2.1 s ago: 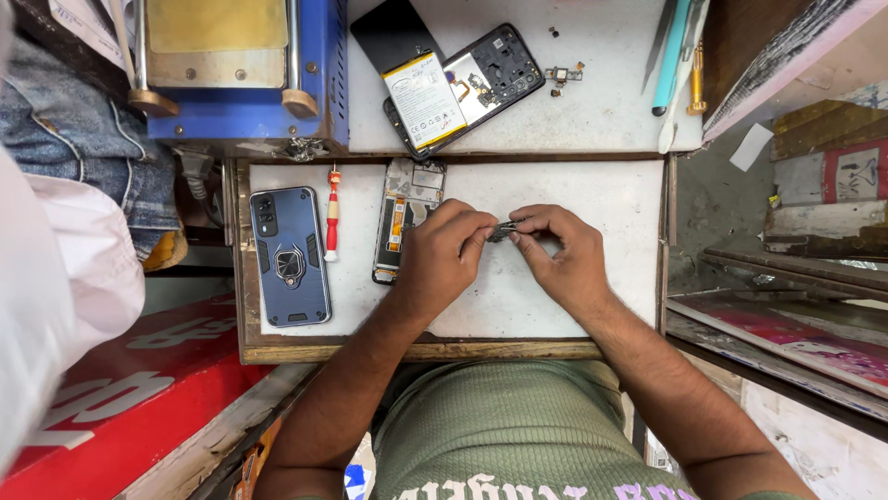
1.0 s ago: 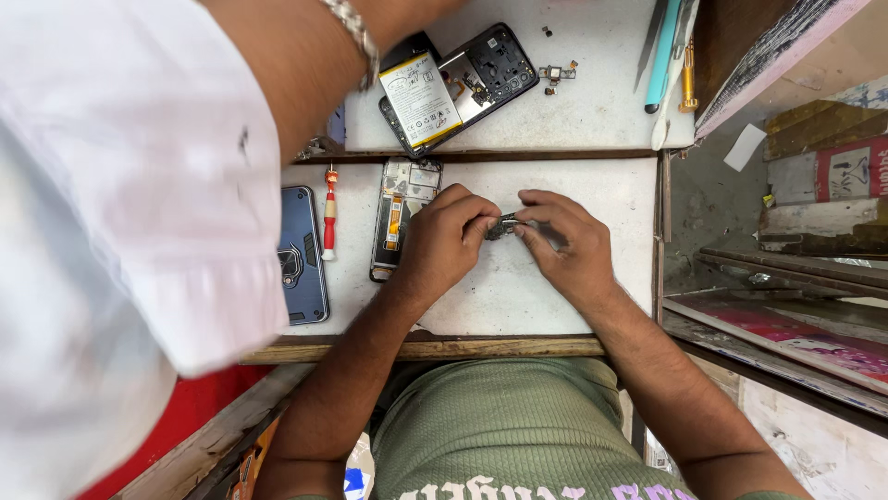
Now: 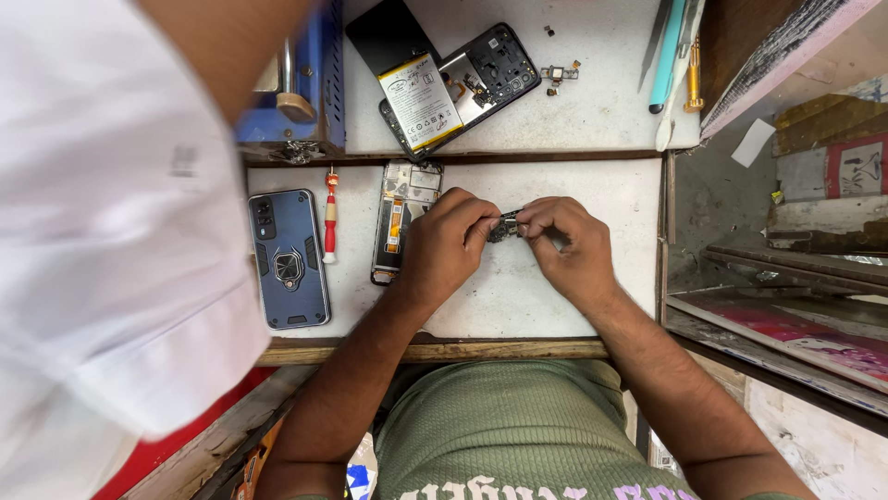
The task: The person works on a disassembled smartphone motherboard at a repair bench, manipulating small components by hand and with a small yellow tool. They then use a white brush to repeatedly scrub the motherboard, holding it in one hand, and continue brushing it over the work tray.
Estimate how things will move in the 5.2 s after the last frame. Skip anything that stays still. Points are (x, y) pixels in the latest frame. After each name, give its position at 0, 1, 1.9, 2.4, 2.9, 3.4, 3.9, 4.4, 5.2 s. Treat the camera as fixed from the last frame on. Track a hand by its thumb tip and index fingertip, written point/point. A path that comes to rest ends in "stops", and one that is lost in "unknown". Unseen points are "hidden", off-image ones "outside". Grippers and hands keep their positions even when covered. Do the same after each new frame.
small dark phone motherboard: (506, 226) (504, 228) (507, 225) (509, 230) (516, 222) (517, 216) (514, 216) (508, 209) (503, 206)
left hand: (495, 221)/(494, 214) (495, 228)/(493, 221) (497, 222)/(496, 217) (492, 235)/(501, 225) (487, 217)/(487, 209) (513, 224)/(516, 208) (502, 220)/(504, 222) stops
right hand: (529, 230)/(531, 231) (517, 230)/(515, 218) (523, 230)/(523, 220) (524, 233)/(521, 228) (530, 228)/(536, 215) (524, 228)/(527, 223) (525, 231)/(529, 229) (552, 215)/(556, 202) (525, 234)/(527, 238)

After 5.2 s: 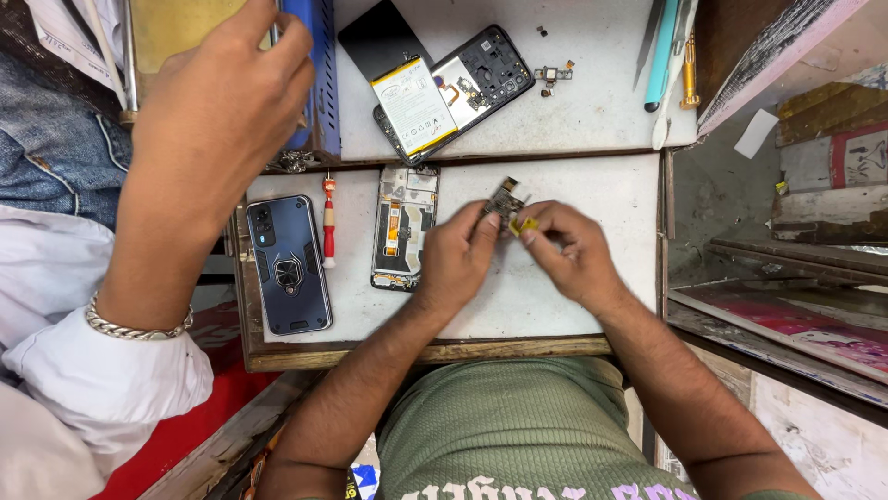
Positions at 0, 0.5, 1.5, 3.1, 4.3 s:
small dark phone motherboard: (502, 206) (490, 202) (497, 212) (490, 228) (500, 227)
small yellow tool: (523, 225) (546, 203) (524, 228) hidden hidden
left hand: (493, 220)/(498, 221) (489, 212)/(491, 189) (510, 237)/(503, 238) (472, 246)/(467, 203) (302, 191)/(297, 187)
right hand: (525, 234)/(527, 238) (562, 207)/(557, 204) (522, 239)/(520, 225) outside (508, 255)/(497, 214)

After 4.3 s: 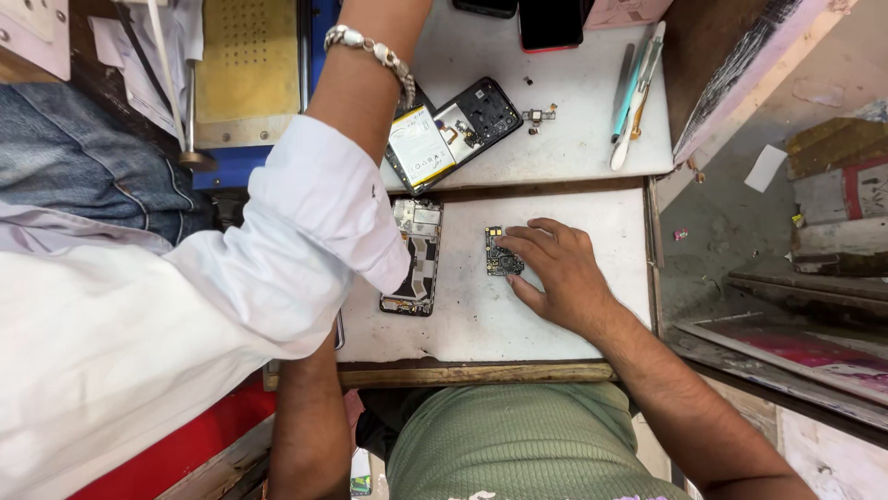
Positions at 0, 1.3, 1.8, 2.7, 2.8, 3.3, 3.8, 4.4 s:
white toothbrush: (637, 97) (511, 244) (481, 297) (491, 314) (484, 305) (565, 60) (586, 54) (580, 36)
clear spray bottle: hidden outside outside outside (549, 28) (607, 64) stops
left hand: (327, 224)/(323, 221) (461, 294)/(443, 260) (477, 317)/(467, 310) (487, 327)/(478, 321) (480, 319)/(476, 312) (547, 112)/(547, 82) (570, 91)/(581, 62) (543, 69)/(558, 42)
right hand: (514, 281)/(502, 242) (599, 272)/(568, 276) (530, 161)/(536, 110) (458, 26)/outside (538, 53)/outside (592, 79)/(648, 6) (598, 74)/(639, 11) (628, 21)/(649, 4)

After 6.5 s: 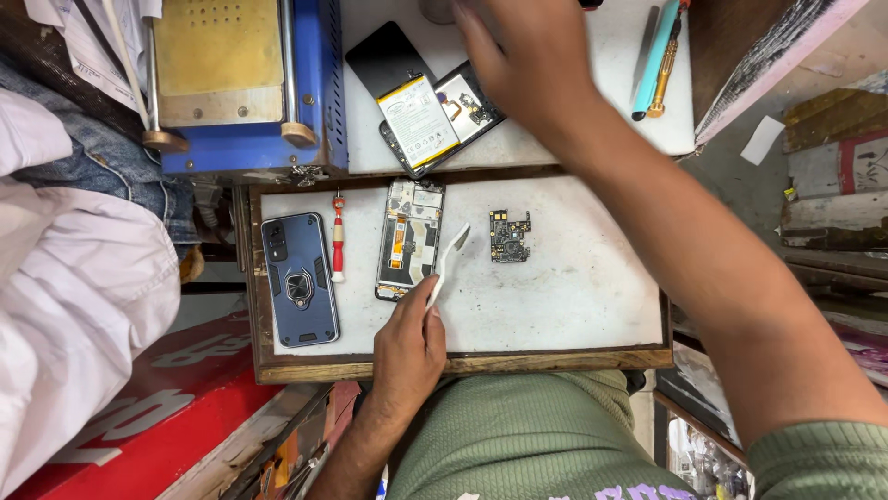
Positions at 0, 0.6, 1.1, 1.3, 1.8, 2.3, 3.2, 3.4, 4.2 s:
white toothbrush: (444, 267) (493, 264) (496, 257) (490, 255) (480, 273) (491, 255) (494, 263) (485, 271) (484, 262)
left hand: (432, 310)/(429, 277) (473, 323)/(481, 271) (476, 323)/(484, 272) (473, 318)/(479, 268) (472, 319)/(473, 268) (473, 323)/(477, 271) (470, 318)/(482, 270) (462, 320)/(477, 271) (472, 313)/(476, 262)
right hand: (496, 56)/(491, 46) (515, 270)/(518, 205) (514, 265)/(517, 214) (511, 266)/(515, 214) (507, 271)/(514, 215) (504, 275)/(517, 215) (526, 251)/(520, 203) (525, 252)/(514, 200) (525, 255)/(506, 202)

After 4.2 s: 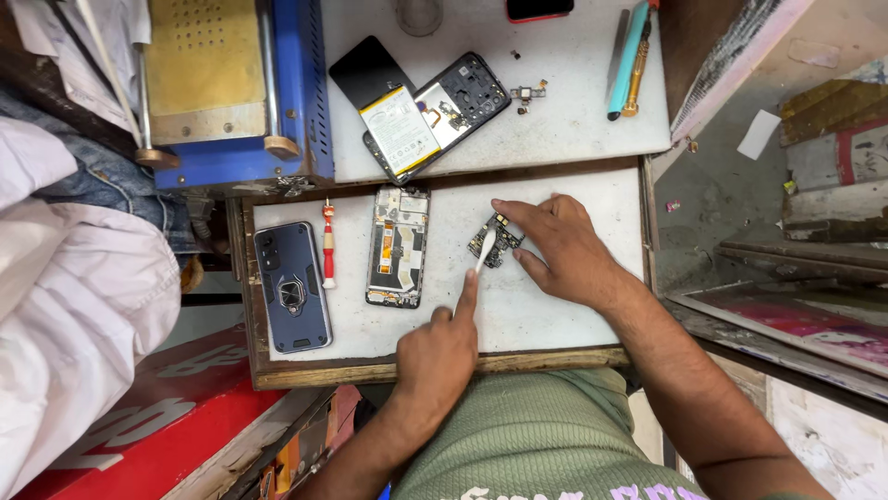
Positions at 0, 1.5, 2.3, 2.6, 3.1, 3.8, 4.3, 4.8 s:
white toothbrush: (479, 265) (474, 267) (466, 259) (479, 264) (478, 260) (487, 264) (434, 269) (468, 267)
left hand: (469, 316)/(470, 265) (470, 323)/(466, 274) (470, 323)/(470, 274) (472, 318)/(470, 271) (476, 311)/(473, 262) (472, 330)/(474, 279) (436, 315)/(427, 271) (464, 317)/(456, 272)
right hand: (517, 257)/(497, 206) (509, 273)/(506, 215) (508, 271)/(509, 219) (508, 274)/(505, 221) (510, 277)/(505, 216) (510, 273)/(504, 220) (508, 274)/(505, 220) (514, 261)/(501, 200)

